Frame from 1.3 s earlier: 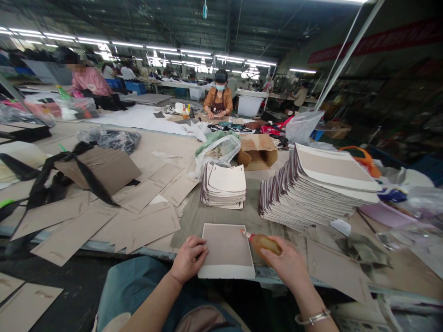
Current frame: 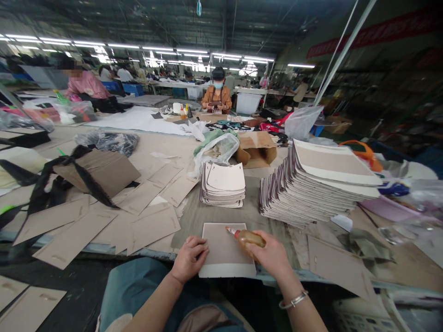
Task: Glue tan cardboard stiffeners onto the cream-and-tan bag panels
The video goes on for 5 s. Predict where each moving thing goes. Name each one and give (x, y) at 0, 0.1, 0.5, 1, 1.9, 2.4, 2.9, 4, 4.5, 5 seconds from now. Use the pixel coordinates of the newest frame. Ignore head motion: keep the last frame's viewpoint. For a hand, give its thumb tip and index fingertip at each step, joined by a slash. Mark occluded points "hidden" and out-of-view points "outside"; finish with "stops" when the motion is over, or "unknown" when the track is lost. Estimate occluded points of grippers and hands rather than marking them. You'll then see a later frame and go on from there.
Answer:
amber glue bottle with red nozzle: (249, 240) (238, 239) (239, 241) (228, 239) (294, 242) (291, 242) stops
thin white strip: hidden hidden hidden hidden hidden hidden (185, 199) (205, 247) (195, 258) (185, 269)
left hand: (206, 250)/(208, 251) (206, 250)/(209, 250) (205, 250)/(209, 250) (206, 250)/(209, 250) (186, 212)/(186, 214) unknown
right hand: (251, 244)/(251, 235) (240, 243)/(240, 234) (241, 243)/(241, 235) (231, 241)/(232, 232) (285, 242)/(293, 245) (281, 243)/(292, 246) (282, 242)/(293, 244) (243, 277)/(249, 245) unknown

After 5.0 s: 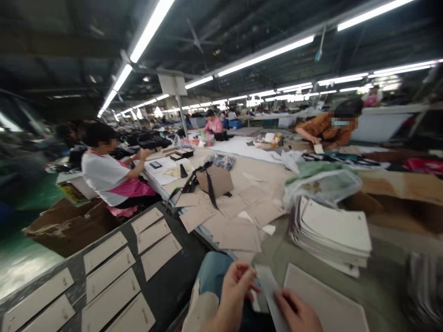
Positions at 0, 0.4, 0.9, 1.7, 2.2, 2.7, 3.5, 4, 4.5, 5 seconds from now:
thin white strip: (270, 293) (320, 301) (308, 324) (323, 288) stops
left hand: (250, 269)/(247, 269) (237, 278)/(236, 277) (295, 307)/(293, 315) (299, 272)/(293, 274) (297, 289)/(298, 273) (298, 300)/(302, 281) (300, 306)/(300, 282) (295, 303)/(298, 279) (297, 306)/(299, 279) (290, 300)/(299, 280)
right hand: (276, 291)/(276, 299) (335, 314)/(333, 320) (328, 331)/outside (359, 307)/(359, 295) (351, 315)/(356, 298) (324, 315)/(335, 297) (318, 312)/(323, 287) (299, 298)/(299, 275) (296, 297)/(300, 273) (299, 300)/(305, 275)

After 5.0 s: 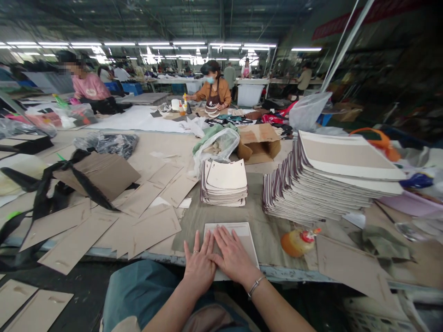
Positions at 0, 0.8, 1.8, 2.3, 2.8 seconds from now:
cream-and-tan bag panel: (231, 249) (231, 249) (263, 243) (365, 150) (351, 156)
thin white strip: (228, 229) (228, 229) (252, 206) (356, 128) (338, 139)
left hand: (210, 256)/(214, 235) (210, 253)/(215, 235) (190, 254)/(187, 243) unknown
right hand: (213, 255)/(215, 231) (231, 251)/(241, 230) (293, 209)/(285, 208) (394, 132)/(391, 137) (367, 136)/(381, 143)

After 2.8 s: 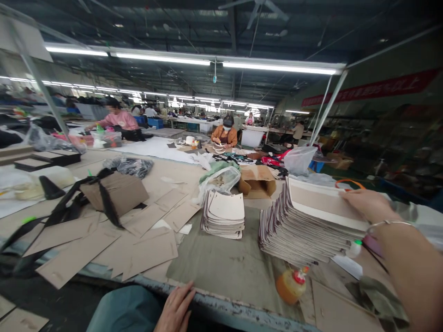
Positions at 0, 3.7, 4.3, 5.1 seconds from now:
tan cardboard stiffener: hidden outside (199, 271) (225, 280)
left hand: (185, 309)/(195, 292) outside/(28, 297) (202, 311)/(208, 292) (202, 278)/(196, 290)
right hand: (337, 188)/(349, 195) (175, 299)/(174, 294) (224, 280)/(221, 279) (250, 274)/(246, 272)

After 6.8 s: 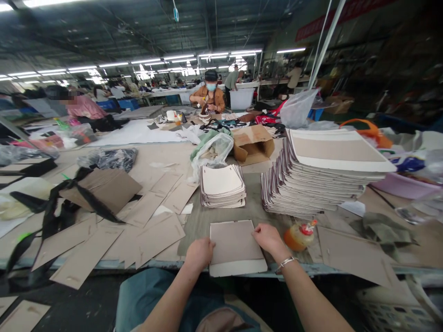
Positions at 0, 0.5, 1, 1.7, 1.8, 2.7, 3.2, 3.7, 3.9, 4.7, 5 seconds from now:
amber glue bottle with red nozzle: (299, 236) (299, 236) (299, 236) (299, 236) (299, 236) (299, 236) (299, 236) (298, 236) (279, 238) (229, 240) (230, 241)
left hand: (212, 243)/(210, 249) (212, 243)/(210, 249) (211, 243)/(209, 249) (212, 244)/(208, 248) (212, 244)/(208, 245) (208, 250)/(213, 234) (210, 248)/(213, 234) (230, 277)/(229, 254) (232, 282)/(231, 256) stops
right hand: (256, 233)/(255, 235) (256, 234)/(255, 236) (255, 234)/(255, 236) (253, 234)/(254, 235) (253, 234)/(255, 235) (237, 241)/(243, 222) (286, 254)/(287, 244) (286, 239)/(310, 229) (279, 248)/(289, 228) (238, 250)/(228, 237) (239, 249)/(230, 237)

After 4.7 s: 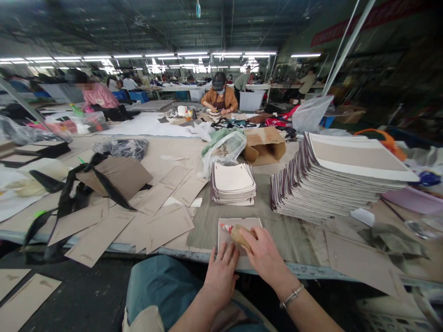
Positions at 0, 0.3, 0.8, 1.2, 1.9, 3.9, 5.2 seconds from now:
amber glue bottle with red nozzle: (239, 235) (241, 235) (270, 238) (275, 241) (246, 238) (303, 236) (312, 242)
thin white strip: hidden hidden hidden hidden hidden (199, 200) (239, 244)
left hand: (236, 275)/(239, 250) (235, 275)/(239, 249) (234, 274)/(239, 252) (234, 274)/(239, 251) (234, 274)/(239, 250) (199, 203)/(198, 206) (224, 236)/(219, 236)
right hand: (249, 245)/(239, 231) (249, 244)/(242, 231) (280, 248)/(271, 234) (286, 251)/(274, 237) (254, 247)/(244, 236) (296, 240)/(313, 237) (254, 242)/(250, 226)

